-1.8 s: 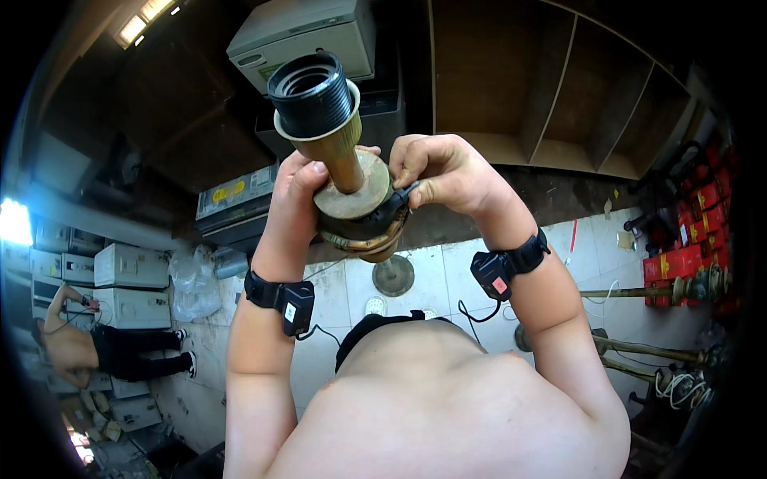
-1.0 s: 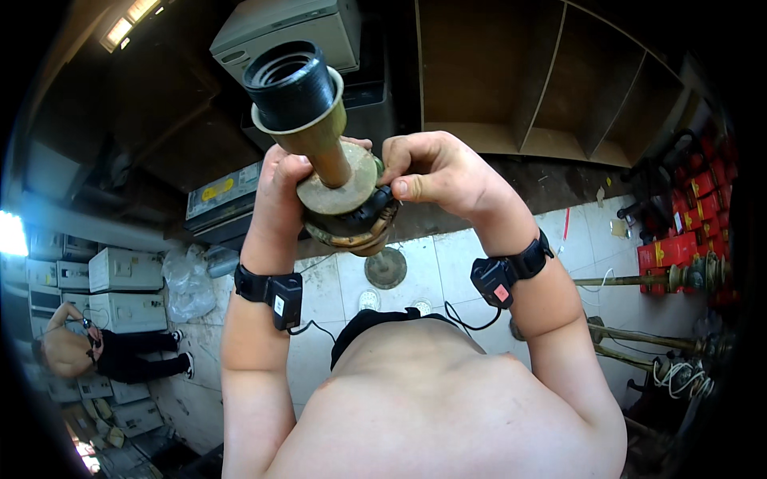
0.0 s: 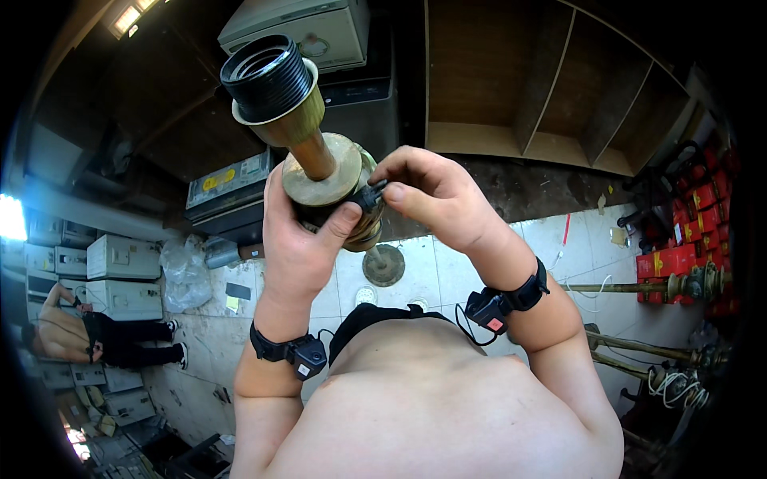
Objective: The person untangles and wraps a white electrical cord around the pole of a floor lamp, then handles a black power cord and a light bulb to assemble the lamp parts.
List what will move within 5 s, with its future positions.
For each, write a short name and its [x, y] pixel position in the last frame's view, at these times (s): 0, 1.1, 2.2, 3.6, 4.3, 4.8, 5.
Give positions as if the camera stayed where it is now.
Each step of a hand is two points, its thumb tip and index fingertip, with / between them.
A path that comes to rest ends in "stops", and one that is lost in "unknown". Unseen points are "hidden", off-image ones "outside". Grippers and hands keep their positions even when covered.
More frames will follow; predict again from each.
brass floor lamp with empty black socket: [328, 186] [326, 185] [335, 187] [335, 202] [336, 202] [339, 207] [378, 206]
left hand: [357, 207]/[310, 157] [355, 206]/[307, 158] [341, 227]/[330, 143] [363, 239]/[324, 170] [357, 239]/[324, 164] [291, 242]/[277, 178] [263, 268]/[258, 240]
right hand: [389, 180]/[373, 183] [361, 166]/[362, 171] [392, 219]/[387, 188] [407, 205]/[378, 176] [384, 206]/[366, 181] [447, 200]/[401, 131] [408, 255]/[393, 185]

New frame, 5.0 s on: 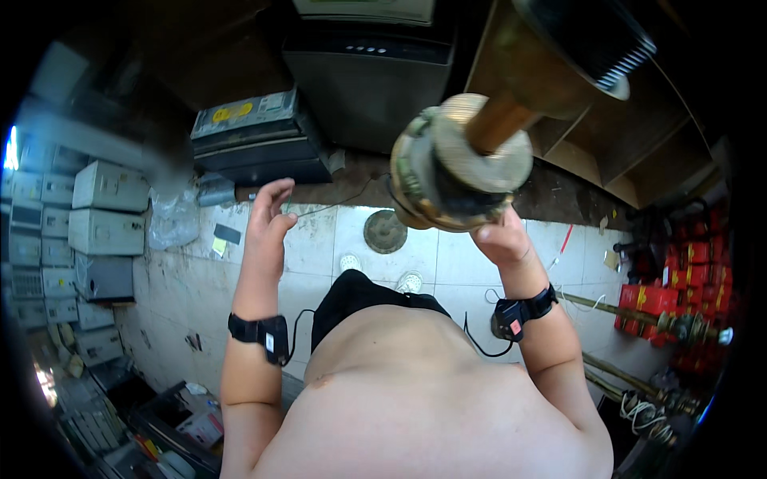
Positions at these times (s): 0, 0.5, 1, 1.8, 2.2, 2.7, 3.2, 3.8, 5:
brass floor lamp with empty black socket: [455, 174] [416, 142] [337, 63] [327, 44] [316, 56] [301, 72] stops
brass floor lamp with white bulb: [659, 321] [659, 321] [659, 321] [659, 321] [659, 321] [659, 321] [659, 321] [660, 304] [580, 211]
white electrical cord: [593, 303] [593, 303] [593, 303] [593, 303] [593, 303] [593, 303] [593, 303] [593, 303] [492, 249]
left hand: [293, 218]/[288, 184] [271, 330]/[268, 331] [249, 291]/[250, 291] [260, 293]/[261, 295] [266, 291]/[265, 290] [278, 277]/[277, 275] [326, 247]/[324, 244] [377, 277]/[370, 275] [379, 247]/[380, 235]
right hand: [481, 234]/[465, 156] [382, 179]/[405, 137] [323, 113]/[344, 72] [310, 69]/[334, 45] [306, 87]/[334, 45] [493, 288]/[489, 288] [578, 341]/[578, 340] [647, 294]/[652, 294] [524, 213]/[542, 198]

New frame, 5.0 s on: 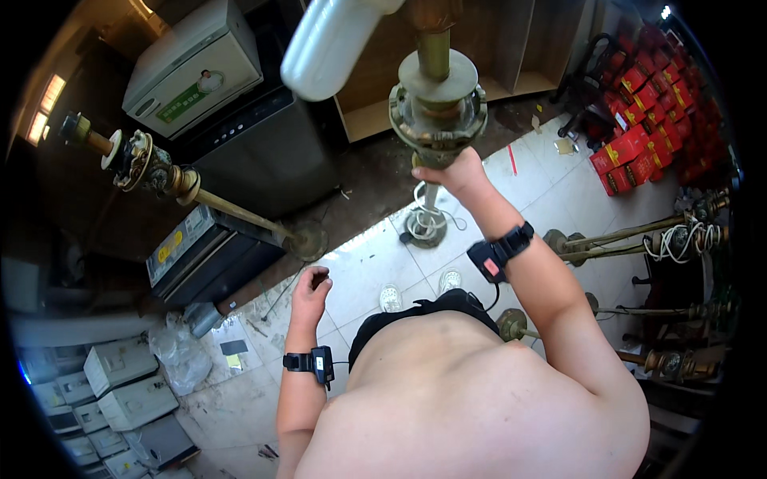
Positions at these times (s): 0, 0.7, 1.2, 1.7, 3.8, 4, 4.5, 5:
brass floor lamp with white bulb: [437, 138] [359, 170] [303, 234] [298, 223] [317, 413] [260, 350] [188, 324] [219, 310]
white electrical cord: [428, 220] [462, 189] [433, 196] [435, 201] [415, 279] [423, 257] [456, 217] [480, 186]
left hand: [330, 282]/[326, 272] [390, 183]/[383, 180] [337, 221]/[330, 218] [334, 218]/[329, 214] unknown
right hand: [414, 174]/[423, 150] [408, 176]/[385, 138] [566, 270]/[561, 274] [623, 255]/[627, 251] [432, 244]/[434, 247] [460, 244]/[462, 246] [495, 208]/[509, 222] [591, 134]/[605, 132]

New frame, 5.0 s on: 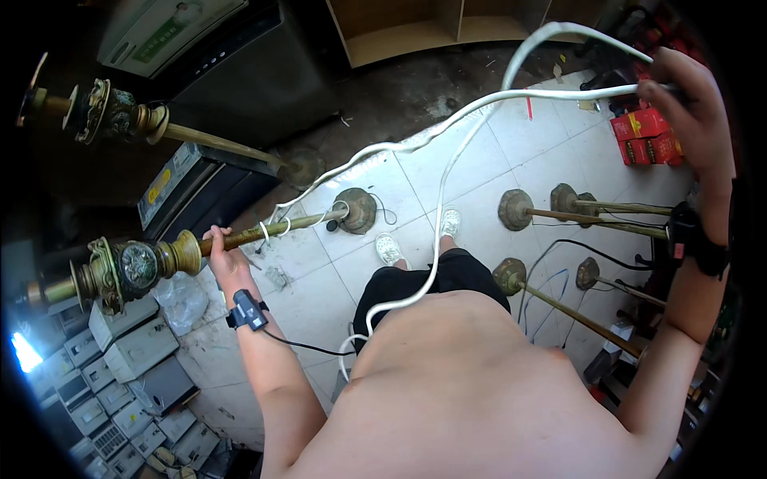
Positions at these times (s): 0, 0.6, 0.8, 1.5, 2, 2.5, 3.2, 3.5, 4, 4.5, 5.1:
brass floor lamp with white bulb: [192, 251] [199, 245] [205, 243] [236, 220] [231, 238] [234, 258] [223, 261] [230, 237] [233, 244] [223, 261] [236, 257]
white electrical cord: [479, 105] [471, 101] [463, 103] [494, 122] [508, 137] [497, 158] [498, 178] [487, 158] [472, 151] [408, 99] [321, 220]
left hand: [214, 226]/[215, 232] [230, 228]/[224, 230] [242, 228]/[230, 230] [260, 224]/[250, 215] [258, 218]/[246, 216] [260, 234]/[254, 231] [248, 253]/[238, 238] [250, 213]/[239, 212] [263, 247]/[245, 226] [289, 253]/[278, 243] [294, 230]/[300, 220]
right hand: [636, 81]/[653, 85] [628, 63]/[637, 66] [622, 65]/[634, 71] [679, 115]/[682, 118] [666, 142]/[668, 155] [665, 160]/[666, 169] [659, 157]/[661, 168] [668, 139]/[669, 140] [624, 113]/[629, 124] [529, 106]/[526, 74] [369, 249]/[355, 221]

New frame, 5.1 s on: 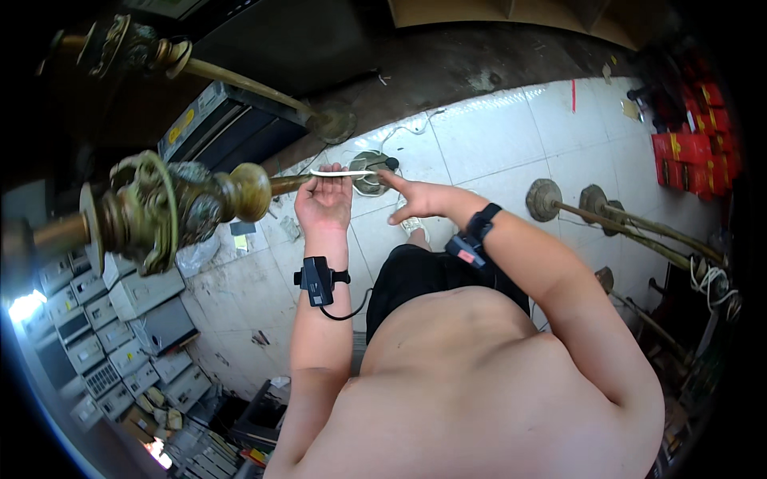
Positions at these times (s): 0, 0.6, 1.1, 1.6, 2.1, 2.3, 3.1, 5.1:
brass floor lamp with white bulb: [246, 193] [246, 193] [246, 193] [246, 193] [246, 193] [246, 193] [223, 188] [223, 193]
white electrical cord: [345, 174] [375, 178] [383, 104] [433, 92] [543, 65] [498, 27] [412, 104] [469, 184]
left hand: [315, 180]/[323, 170] [360, 227]/[349, 202] [429, 234]/[423, 251] [349, 49]/[412, 23] [449, 250]/[442, 233] [411, 234]/[405, 228] [263, 155]/[243, 159] [259, 188]/[248, 180]
right hand: [392, 211]/[381, 179] [409, 190]/[392, 177] [451, 111]/[421, 107] [432, 221]/[423, 225] [605, 80]/[580, 73] [600, 54]/[584, 42] [518, 157]/[508, 155] [524, 190]/[510, 173]

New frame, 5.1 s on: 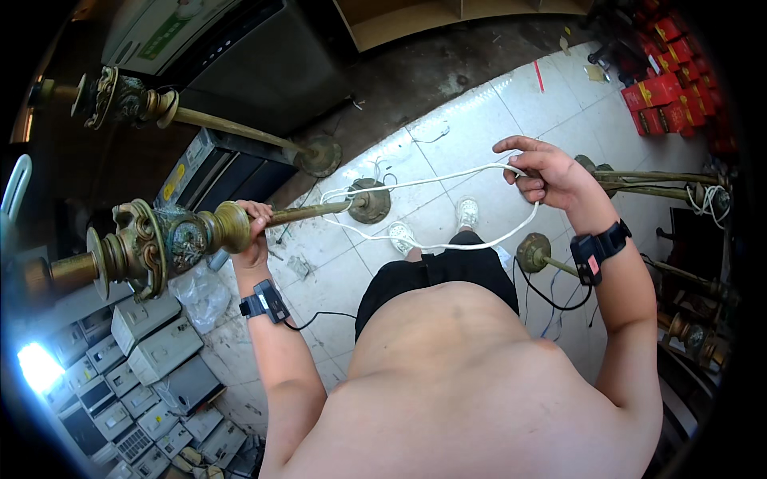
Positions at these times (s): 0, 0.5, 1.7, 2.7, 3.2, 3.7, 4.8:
brass floor lamp with white bulb: [232, 226] [232, 223] [253, 230] stops
white electrical cord: [461, 175] [446, 157] [419, 259] [432, 219] [385, 180] [193, 411] [456, 294]
left hand: [265, 219]/[254, 214] [293, 215]/[283, 218] [299, 423]/[288, 421] [397, 312]/[375, 287] [381, 347]/[378, 349] outside [396, 311]/[398, 278]
right hand: [513, 165]/[496, 154] [495, 157]/[488, 165] [444, 148]/[445, 154] [414, 197]/[389, 212] [473, 168]/[431, 154] [370, 339]/[331, 316] [563, 261]/[554, 297]

